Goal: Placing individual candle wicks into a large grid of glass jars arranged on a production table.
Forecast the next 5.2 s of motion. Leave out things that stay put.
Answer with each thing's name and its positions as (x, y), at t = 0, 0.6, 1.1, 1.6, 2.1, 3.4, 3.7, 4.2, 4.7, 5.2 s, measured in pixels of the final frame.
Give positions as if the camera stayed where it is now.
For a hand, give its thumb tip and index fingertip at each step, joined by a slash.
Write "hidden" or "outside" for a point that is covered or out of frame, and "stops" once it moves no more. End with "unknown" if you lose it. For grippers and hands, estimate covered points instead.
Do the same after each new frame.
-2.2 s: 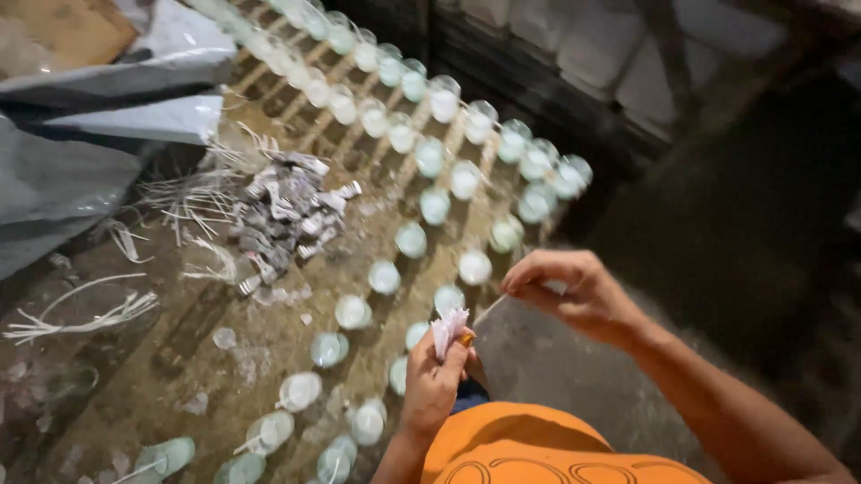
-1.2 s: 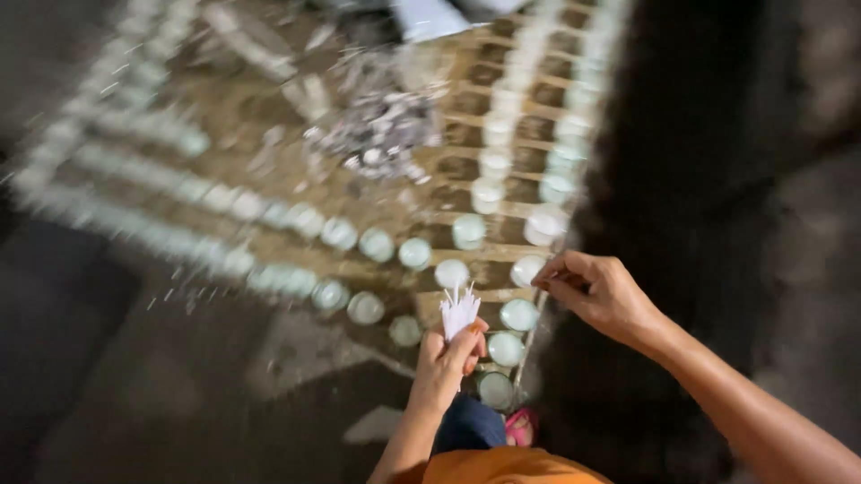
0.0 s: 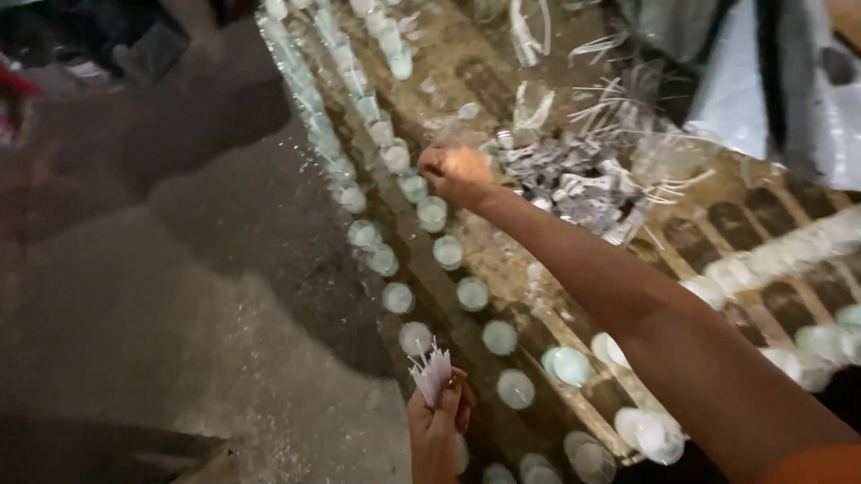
bundle of white wicks: (432, 375) (416, 336) (417, 257) (433, 253) (420, 270) (416, 277) (415, 280) (413, 277) (417, 280) (411, 284)
single white wick: hidden hidden hidden (454, 243) (450, 197) (432, 205) stops
left hand: (450, 379)/(465, 379) (435, 335)/(448, 336) (441, 258)/(444, 261) (454, 257)/(463, 260) (434, 280)/(441, 284) (432, 279)/(442, 280) (433, 283)/(444, 285) (430, 278)/(441, 284) (436, 284)/(445, 282) (424, 283)/(436, 291)
right hand: (423, 169)/(424, 175) (420, 172)/(417, 182) (443, 223)/(439, 218) (456, 243)/(453, 244) (457, 207)/(452, 201) (438, 261)/(431, 259) (433, 267)/(429, 266) (437, 255)/(436, 259) (442, 274)/(440, 273) (440, 271)/(444, 269)

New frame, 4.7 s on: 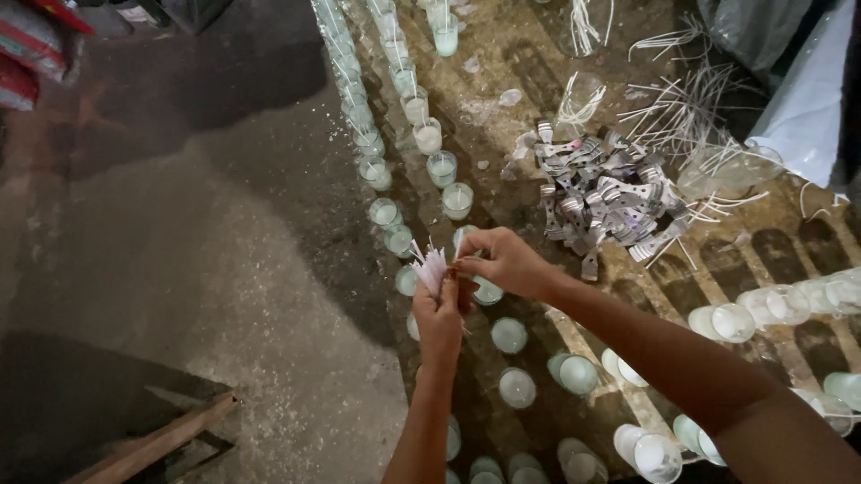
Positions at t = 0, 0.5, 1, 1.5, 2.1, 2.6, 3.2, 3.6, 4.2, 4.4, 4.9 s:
bundle of white wicks: (430, 270) (424, 273) (375, 286) (343, 305) (346, 291) (355, 303) (355, 300) (384, 287) (438, 288) stops
single white wick: (455, 259) (457, 254) (403, 257) (374, 206) stops
single white wick: hidden hidden hidden (362, 281) (368, 265) (389, 236) stops
left hand: (449, 277)/(458, 277) (437, 274)/(448, 284) (395, 286)/(403, 288) (362, 301)/(368, 304) (365, 286)/(375, 288) (373, 307)/(380, 307) (373, 305)/(380, 305) (405, 293)/(413, 302) (455, 305)/(461, 275) (460, 308)/(465, 274) (466, 299)/(468, 307)
right hand: (457, 268)/(455, 266) (455, 264)/(459, 263) (414, 254)/(407, 248) (377, 201)/(383, 201) (376, 229)/(371, 224) (391, 231)/(393, 230) (390, 239)/(397, 235) (400, 282)/(401, 277) (448, 296)/(447, 286) (457, 303)/(455, 292) (468, 303)/(474, 296)

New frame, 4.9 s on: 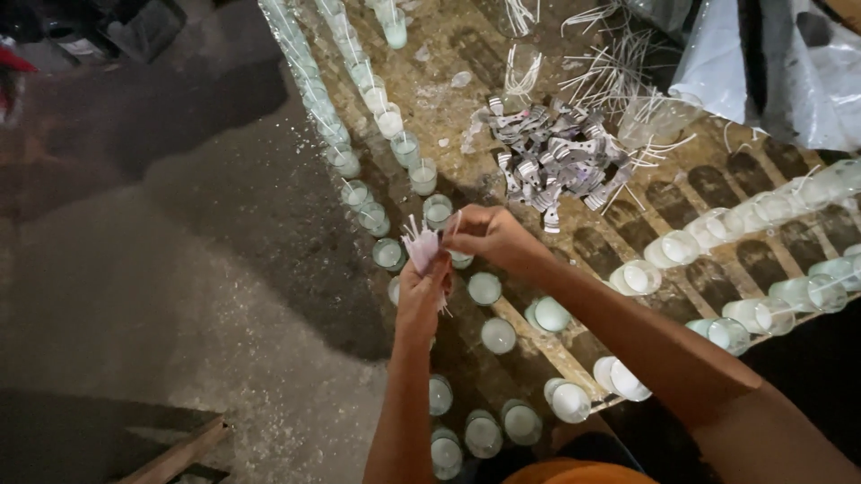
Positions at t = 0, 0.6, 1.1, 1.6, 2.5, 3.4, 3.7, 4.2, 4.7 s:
bundle of white wicks: (422, 249) (383, 268) (380, 269) (410, 256) (419, 252) (382, 258) (406, 261) (402, 265) (388, 272)
single white wick: (453, 230) (436, 206) stops
single white wick: hidden hidden hidden hidden (438, 253) (445, 253) (451, 247) (467, 238) (458, 244)
left hand: (444, 256)/(447, 263) (397, 277)/(405, 277) (401, 281)/(406, 277) (430, 283)/(435, 253) (437, 264)/(438, 272) (411, 260)/(423, 265) (441, 266)/(439, 259) (428, 273)/(430, 273) (407, 277)/(418, 279)
right hand: (445, 251)/(451, 245) (437, 203)/(441, 200) (435, 212)/(432, 195) (418, 272)/(422, 263) (438, 255)/(441, 249) (455, 240)/(460, 237) (452, 241)/(459, 237) (476, 233)/(475, 225) (461, 247)/(462, 243)

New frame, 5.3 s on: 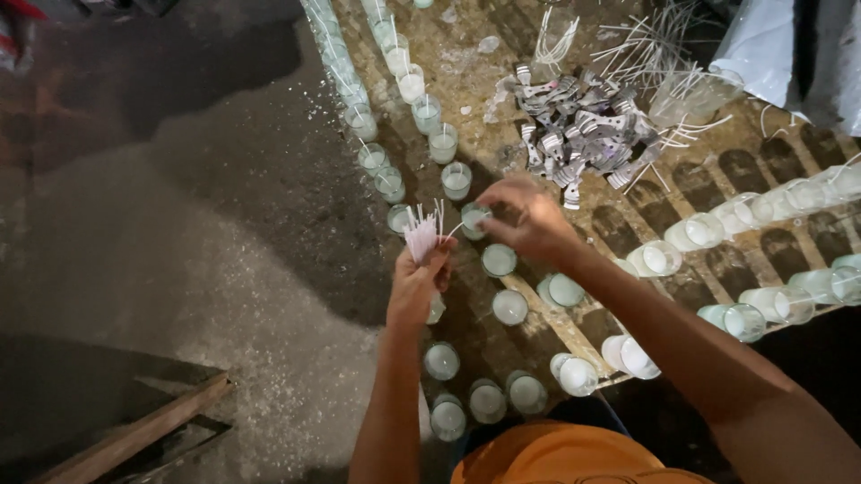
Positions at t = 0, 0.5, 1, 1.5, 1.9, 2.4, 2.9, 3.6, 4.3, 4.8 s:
bundle of white wicks: (421, 237) (423, 246) (349, 269) (351, 275) (368, 266) (392, 260) (384, 260) (350, 270) (356, 277) (391, 271)
single white wick: (453, 231) (467, 232) (409, 215) (406, 215) stops
single white wick: hidden hidden hidden hidden hidden (419, 232) (429, 242) (417, 255) (417, 251) (414, 259)
single white wick: hidden hidden hidden hidden hidden hidden hidden (369, 246) (378, 257) (436, 242)
left hand: (445, 250)/(454, 248) (449, 251)/(451, 265) (371, 272)/(380, 283) (372, 276)/(380, 284) (389, 273)/(399, 276) (419, 257)/(426, 272) (408, 252)/(421, 265) (371, 263)/(382, 284) (381, 274)/(390, 284) (419, 271)/(424, 294)
right hand: (481, 230)/(478, 208) (453, 249)/(451, 246) (407, 211)/(408, 210) (406, 213)/(408, 215) (402, 220)/(396, 209) (420, 240)/(419, 237) (429, 234)/(431, 234) (418, 252)/(421, 246) (415, 254)/(421, 250) (431, 252)/(433, 251)

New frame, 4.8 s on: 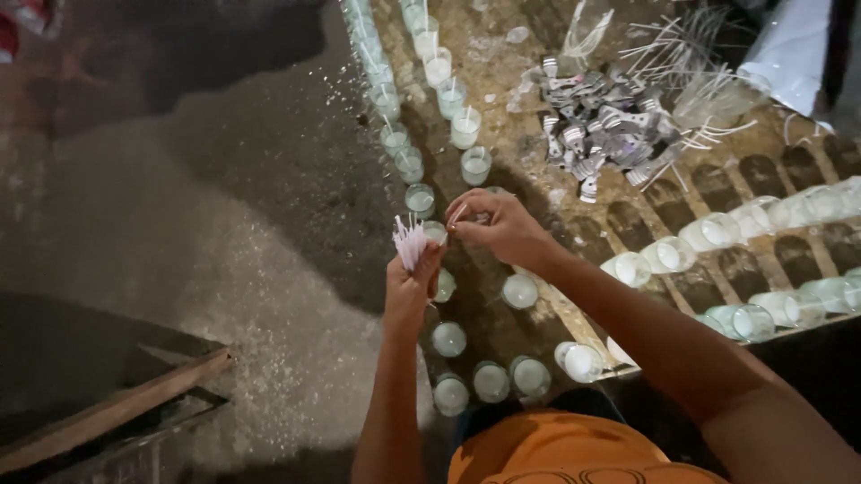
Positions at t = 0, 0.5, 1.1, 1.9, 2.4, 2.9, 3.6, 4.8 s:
bundle of white wicks: (409, 243) (446, 249) (441, 252) (468, 230) (452, 225) (436, 239) (441, 248) (398, 294)
single white wick: (456, 218) (516, 238) (523, 239) (511, 240) (528, 225) (530, 234) (512, 243) (512, 243)
left hand: (437, 245)/(440, 269) (467, 258)/(469, 268) (460, 259)/(465, 265) (502, 237)/(493, 237) (488, 225)/(491, 231) (465, 242)/(472, 242) (461, 265)/(468, 259) (418, 310)/(426, 313)
right hand: (451, 227)/(451, 226) (522, 239)/(522, 234) (520, 236)/(524, 236) (509, 243)/(515, 238) (513, 229)/(513, 222) (515, 240)/(516, 235) (514, 248)/(511, 229) (484, 287)/(483, 284)

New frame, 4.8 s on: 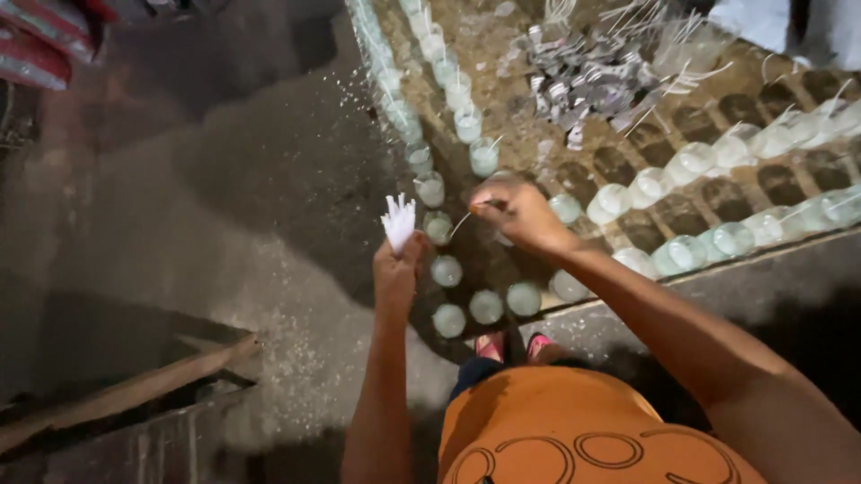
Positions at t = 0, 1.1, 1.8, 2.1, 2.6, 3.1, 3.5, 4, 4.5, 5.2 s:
bundle of white wicks: (398, 225) (427, 242) (458, 230) (468, 237) (360, 262) (370, 260) (410, 248) (447, 234) (454, 236) (447, 246)
single white wick: (461, 222) hidden hidden (436, 227) stops
single white wick: hidden hidden (486, 223) (503, 225) (456, 257) (446, 269) (446, 276) hidden hidden hidden
single white wick: hidden hidden hidden hidden (385, 255) (395, 256) (438, 247) (471, 235) (480, 236) (480, 232)
left hand: (416, 238)/(424, 243) (442, 256)/(452, 271) (477, 246)/(487, 268) (478, 255)/(481, 272) (381, 264)/(391, 279) (389, 268)/(399, 275) (429, 259)/(438, 268) (462, 253)/(470, 273) (468, 250)/(475, 271) (458, 264)/(461, 278)
right hand: (472, 209)/(471, 207) (441, 247)/(437, 244) (484, 238)/(485, 231) (522, 209)/(519, 200) (459, 249)/(452, 240) (449, 270)/(445, 271) (447, 262)/(443, 250) (473, 237)/(471, 231) (476, 236)/(477, 222) (496, 226)/(492, 223)

